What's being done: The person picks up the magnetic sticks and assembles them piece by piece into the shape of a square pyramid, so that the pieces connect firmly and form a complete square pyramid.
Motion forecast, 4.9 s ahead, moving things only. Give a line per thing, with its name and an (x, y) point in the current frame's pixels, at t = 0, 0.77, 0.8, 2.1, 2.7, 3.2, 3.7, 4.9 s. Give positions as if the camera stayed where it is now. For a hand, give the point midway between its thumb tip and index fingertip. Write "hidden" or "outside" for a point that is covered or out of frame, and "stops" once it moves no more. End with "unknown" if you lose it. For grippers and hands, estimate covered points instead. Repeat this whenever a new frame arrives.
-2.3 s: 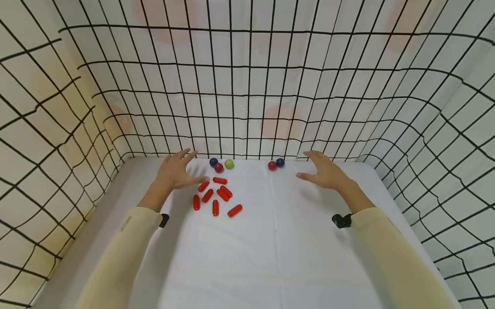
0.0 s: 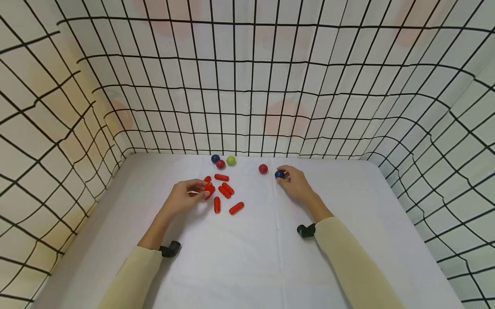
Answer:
blue magnetic ball: (279, 174) (278, 191) (278, 191) (273, 198) stops
red magnetic stick: (207, 191) (241, 193) (242, 193) (261, 199) stops
left hand: (212, 189) (246, 195) (247, 195) (263, 199) (262, 196) (236, 185) (211, 176) (218, 173)
right hand: (281, 174) (281, 191) (281, 191) (271, 199) stops

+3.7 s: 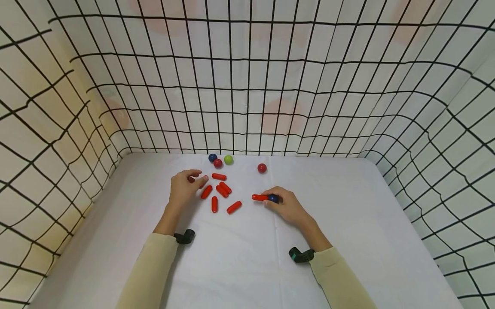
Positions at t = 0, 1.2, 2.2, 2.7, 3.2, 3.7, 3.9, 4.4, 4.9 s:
blue magnetic ball: (273, 198) (274, 198) (274, 198) (274, 198) (275, 198) (274, 198) (275, 199) (274, 201) (280, 215)
red magnetic ball: (217, 163) (217, 163) (216, 165) (224, 177) (240, 192) (247, 197) (248, 198) (250, 199) (261, 197)
red magnetic stick: (260, 197) (260, 197) (260, 197) (260, 197) (261, 197) (260, 197) (261, 199) (261, 201) (270, 204)
left hand: (208, 175) (215, 172) (221, 163) (230, 177) (246, 193) (253, 197) (253, 198) (253, 198) (235, 189)

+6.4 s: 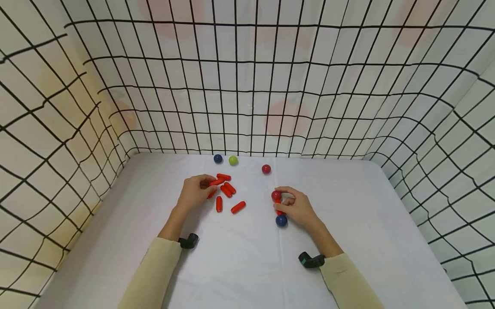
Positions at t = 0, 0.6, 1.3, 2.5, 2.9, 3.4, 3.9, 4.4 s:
red magnetic stick: (217, 183) (240, 189) (257, 194) (260, 196) (263, 198) stops
left hand: (220, 184) (242, 191) (258, 196) (261, 197) (263, 192) (266, 175) stops

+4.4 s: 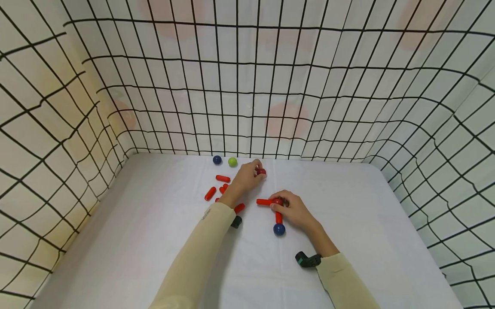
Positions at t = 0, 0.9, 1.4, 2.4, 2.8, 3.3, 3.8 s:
blue magnetic ball: (279, 229) (279, 229) (279, 228) (276, 230) (270, 234) (254, 228) (249, 226)
red magnetic ball: (278, 202) (278, 202) (278, 201) (275, 202) (279, 206) (280, 222) (278, 225)
red magnetic ball: (261, 173) (251, 188) (248, 197) (250, 201) (256, 199) (272, 198) (274, 200)
red magnetic stick: (278, 216) (279, 216) (279, 215) (276, 217) (275, 221) (267, 225) (264, 225)
red magnetic stick: (265, 202) (265, 202) (264, 200) (262, 202) (267, 204) (275, 208) (276, 210)
left hand: (267, 173) (255, 187) (252, 197) (252, 201) (246, 207) (243, 210) (243, 204)

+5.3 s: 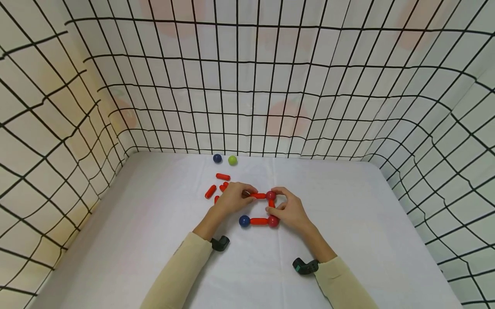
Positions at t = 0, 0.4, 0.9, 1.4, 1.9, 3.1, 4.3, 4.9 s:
blue magnetic ball: (217, 159) (217, 159) (217, 159) (217, 159) (217, 159) (214, 165) (241, 191) (246, 194)
left hand: (259, 196) (259, 196) (257, 196) (251, 187) (230, 167) (224, 166) (247, 192) (252, 195)

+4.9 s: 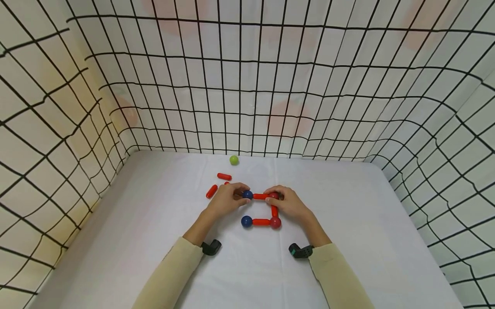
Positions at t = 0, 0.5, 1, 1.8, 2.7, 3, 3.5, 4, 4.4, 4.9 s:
red magnetic stick: (212, 191) (212, 191) (212, 191) (212, 191) (226, 201) (241, 206) (246, 208) stops
left hand: (253, 196) (253, 196) (234, 187) (216, 189) (232, 197) (245, 203) (250, 204) (251, 206) (250, 204) (247, 202)
right hand: (268, 197) (270, 195) (271, 196) (271, 197) (271, 197) (271, 197) (271, 197) (270, 196) (272, 204) (272, 208)

